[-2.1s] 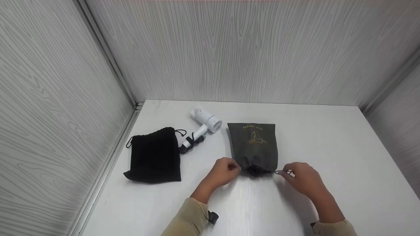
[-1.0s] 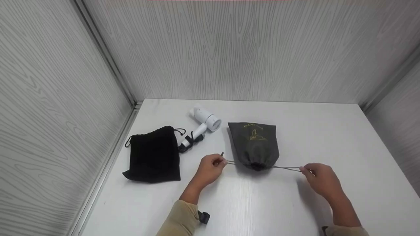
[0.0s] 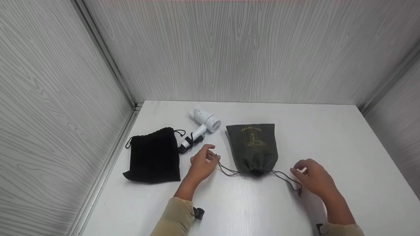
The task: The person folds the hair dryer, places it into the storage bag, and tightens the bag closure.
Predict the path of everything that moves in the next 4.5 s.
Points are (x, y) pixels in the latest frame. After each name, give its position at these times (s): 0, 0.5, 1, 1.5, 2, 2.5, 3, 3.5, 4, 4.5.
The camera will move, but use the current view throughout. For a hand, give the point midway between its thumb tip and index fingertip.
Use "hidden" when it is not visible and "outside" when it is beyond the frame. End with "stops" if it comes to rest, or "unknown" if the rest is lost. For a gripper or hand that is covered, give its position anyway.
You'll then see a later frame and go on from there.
left hand: (216, 148) (207, 147) (198, 146) (193, 143) (188, 146) stops
right hand: (289, 166) (291, 158) (289, 154) (278, 145) (265, 138) (258, 133) (250, 130) (243, 127) (236, 125) (229, 123)

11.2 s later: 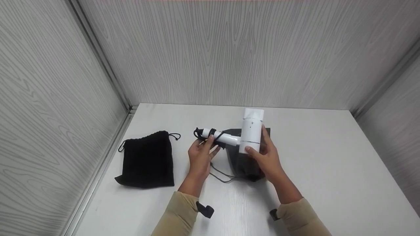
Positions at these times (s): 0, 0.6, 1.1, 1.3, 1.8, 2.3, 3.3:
white folding hair dryer: (243, 136) (248, 139) (250, 140) (250, 140) (253, 141) (254, 142) (252, 147)
left hand: (210, 132) (213, 132) (215, 132) (215, 131) (217, 131) (220, 131) (229, 133)
right hand: (252, 133) (256, 136) (258, 138) (259, 138) (261, 138) (262, 140) (259, 148)

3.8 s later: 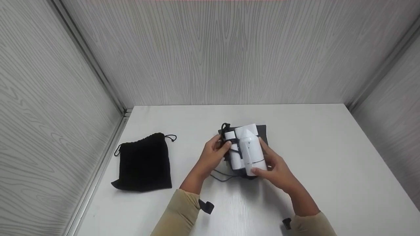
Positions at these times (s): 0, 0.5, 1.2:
left hand: (227, 134) (226, 138) (197, 136)

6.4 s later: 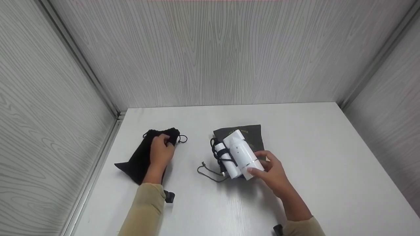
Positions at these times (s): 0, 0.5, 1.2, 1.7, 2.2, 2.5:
black drawstring bag: (146, 157) (150, 155) (159, 156) (162, 159) (165, 162) (167, 161)
left hand: (167, 137) (171, 134) (171, 136) (176, 137) (177, 149) (177, 146)

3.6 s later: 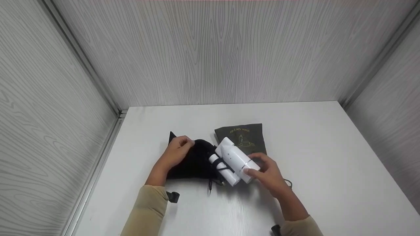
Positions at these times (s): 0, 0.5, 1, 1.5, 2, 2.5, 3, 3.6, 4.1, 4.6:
white folding hair dryer: (233, 163) (230, 165) (228, 169) (230, 167) (230, 166) (227, 168) (228, 167) stops
black drawstring bag: (190, 161) (194, 159) (194, 159) (196, 156) (195, 161) (194, 160) (196, 161) (198, 163) (199, 159) (199, 157)
left hand: (191, 142) (192, 140) (194, 138) (195, 140) (198, 140) (199, 142) (206, 143) (205, 146) (203, 140) (205, 139)
right hand: (243, 161) (240, 164) (237, 167) (239, 165) (239, 164) (235, 168) (233, 165) (234, 164) stops

